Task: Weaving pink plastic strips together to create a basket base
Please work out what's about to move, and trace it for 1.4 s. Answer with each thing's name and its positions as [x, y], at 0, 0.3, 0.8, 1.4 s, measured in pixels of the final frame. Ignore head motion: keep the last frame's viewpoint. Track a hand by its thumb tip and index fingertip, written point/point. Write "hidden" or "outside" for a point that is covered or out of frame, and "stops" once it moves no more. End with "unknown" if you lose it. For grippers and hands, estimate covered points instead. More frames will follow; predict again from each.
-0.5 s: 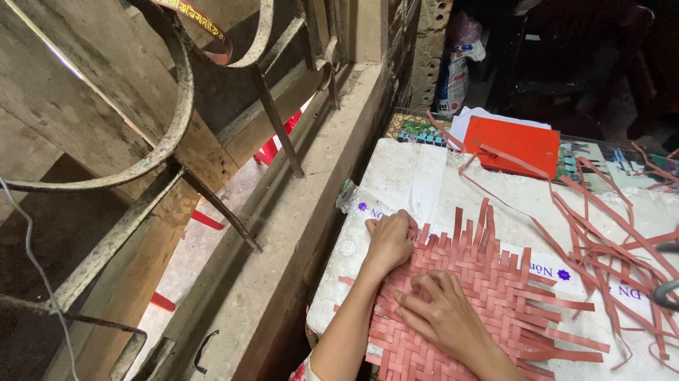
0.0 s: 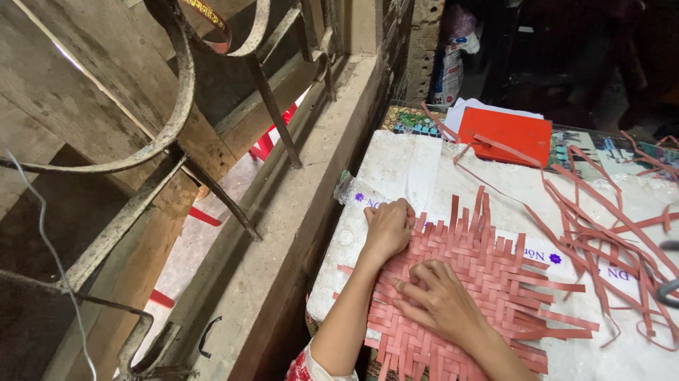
left hand: [400, 222]/[410, 220] [429, 230]/[426, 210] [431, 230]/[433, 220] [438, 232]/[438, 217]
right hand: [395, 303]/[399, 286] [403, 299]/[401, 289] [406, 296]/[400, 287] [409, 303]/[399, 286]

